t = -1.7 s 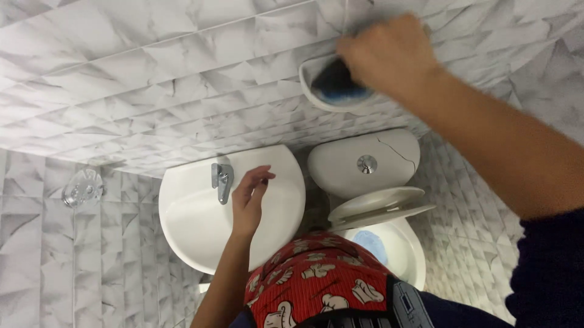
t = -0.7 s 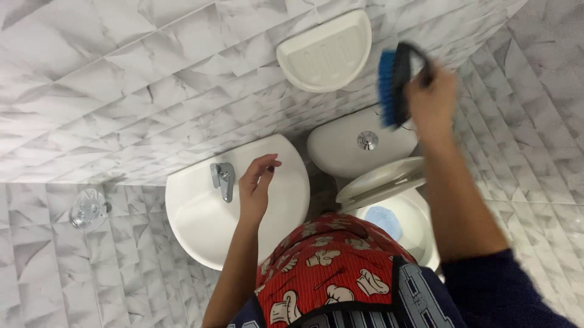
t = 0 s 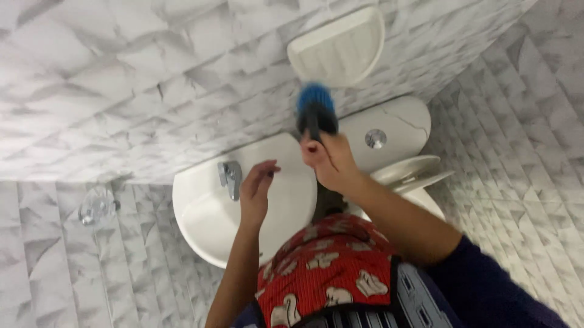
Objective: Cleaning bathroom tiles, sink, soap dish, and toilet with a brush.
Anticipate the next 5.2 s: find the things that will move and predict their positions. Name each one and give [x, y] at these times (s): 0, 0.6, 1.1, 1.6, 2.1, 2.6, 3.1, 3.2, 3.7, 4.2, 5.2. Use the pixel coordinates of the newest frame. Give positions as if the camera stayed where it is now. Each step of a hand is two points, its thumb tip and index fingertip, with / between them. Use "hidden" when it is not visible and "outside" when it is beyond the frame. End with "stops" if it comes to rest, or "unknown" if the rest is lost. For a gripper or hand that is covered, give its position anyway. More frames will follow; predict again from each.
blue-bristled scrub brush with black handle: [316, 111] [299, 98] [296, 108] [302, 109] [281, 81] [278, 82] [307, 105] [327, 86] [395, 30] [397, 11] [368, 136]
left hand: [270, 176]/[275, 163] [260, 186]/[265, 173] [255, 190]/[258, 176] [260, 184]/[264, 172] [252, 189]/[255, 177] [240, 195]/[243, 182] [255, 182]/[260, 171] [265, 178]/[270, 167] [280, 176]/[285, 164] [281, 180]/[284, 169] [317, 205]/[322, 194]
right hand: [317, 131]/[312, 140] [268, 115]/[269, 113] [263, 109]/[271, 114] [261, 109]/[272, 114] [244, 95]/[253, 94] [246, 89]/[253, 86] [297, 124]/[292, 128] [324, 115]/[317, 125] [414, 44]/[396, 83] [415, 11]/[419, 62] [379, 144]/[375, 129]

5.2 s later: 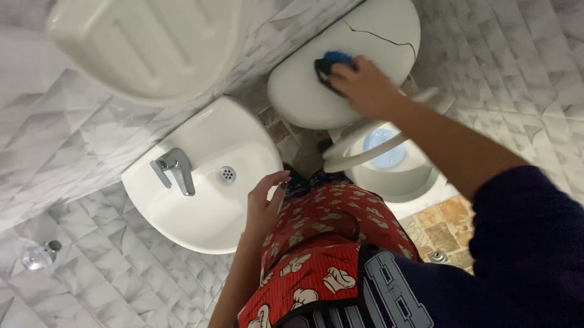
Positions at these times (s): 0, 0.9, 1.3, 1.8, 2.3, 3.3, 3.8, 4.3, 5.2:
blue-bristled scrub brush with black handle: [335, 71] [373, 28] [350, 53] [320, 78] [374, 178] [407, 155] [484, 226] [380, 139] [403, 118]
white toilet lid: [370, 129] [383, 134] [375, 131] [396, 143] [406, 159] [393, 168] [403, 166] [358, 104] [354, 103]
white toilet seat ring: [383, 149] [414, 187] [421, 160] [430, 192] [407, 168] stops
left hand: [281, 186]/[285, 172] [378, 194]/[393, 179] [366, 190]/[380, 178] [383, 208]/[387, 196] [384, 225]/[395, 218] [387, 240]/[384, 233] [384, 233]/[402, 230] [324, 155]/[332, 142] [361, 125]/[362, 98]
right hand: [351, 79]/[342, 60] [338, 80]/[328, 61] [339, 77]/[347, 47] [309, 112]/[322, 86] [376, 190]/[380, 174] [400, 169]/[408, 158] [460, 229]/[482, 221] [374, 148]/[405, 141] [396, 110]/[421, 117]

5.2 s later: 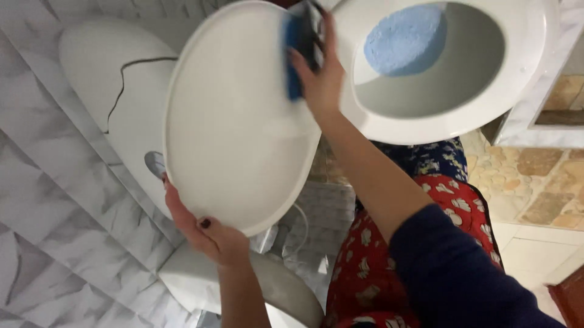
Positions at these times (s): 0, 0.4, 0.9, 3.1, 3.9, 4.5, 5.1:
blue-bristled scrub brush with black handle: [302, 50] [203, 184] [261, 185] [402, 105] [519, 183] [357, 140] [218, 117]
white toilet lid: [243, 118] [244, 109] [237, 115] hidden [239, 143] stops
white toilet seat ring: [433, 59] [433, 59] [433, 59] [433, 59] [433, 59] [273, 128] [242, 131]
left hand: [198, 215]/[169, 182] [193, 218]/[158, 179] [191, 212]/[151, 190] unknown
right hand: [285, 55]/[319, 15] [226, 187]/[236, 145] [273, 192]/[272, 161] [396, 134]/[393, 110] [520, 180]/[536, 155] [368, 169]/[408, 90] [237, 175]/[216, 154]

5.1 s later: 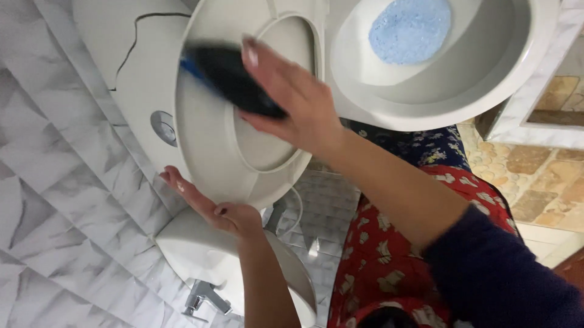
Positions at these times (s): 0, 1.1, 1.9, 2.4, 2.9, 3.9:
blue-bristled scrub brush with black handle: [235, 79] [340, 58] [381, 16] [562, 11] [478, 98] [347, 116]
white toilet seat ring: [255, 98] [260, 95] [237, 108] [230, 119] [233, 132] [232, 132]
left hand: [217, 209]/[181, 182] [222, 191]/[186, 178] [220, 177]/[190, 167] [230, 188]/[210, 182] [218, 201]/[192, 198] [225, 226]/[206, 228]
right hand: [248, 141]/[232, 113] [334, 52]/[357, 31] [377, 29]/[398, 2] [547, 47]/[576, 1] [483, 134]/[470, 103] [355, 136]/[339, 112]

